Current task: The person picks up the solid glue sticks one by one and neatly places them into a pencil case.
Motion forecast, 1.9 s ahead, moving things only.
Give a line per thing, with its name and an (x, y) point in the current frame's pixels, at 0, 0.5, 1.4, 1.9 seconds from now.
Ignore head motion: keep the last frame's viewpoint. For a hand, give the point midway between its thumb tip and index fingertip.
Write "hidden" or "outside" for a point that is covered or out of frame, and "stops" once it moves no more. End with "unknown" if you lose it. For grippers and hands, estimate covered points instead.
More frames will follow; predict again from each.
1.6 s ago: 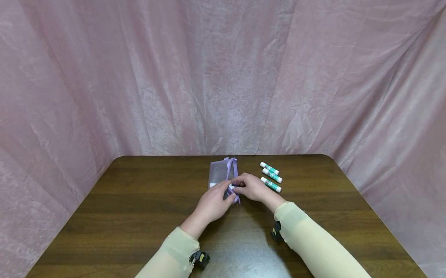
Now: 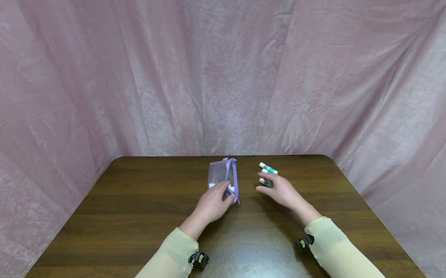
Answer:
right hand: (256, 180) (267, 182) (275, 186) (275, 189)

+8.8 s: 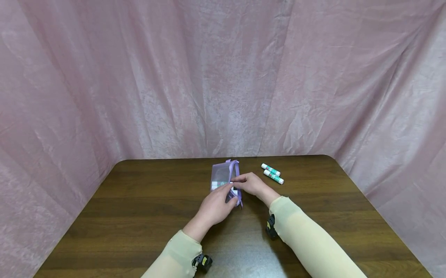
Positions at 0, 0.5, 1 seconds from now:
right hand: (230, 182) (236, 180) (242, 176)

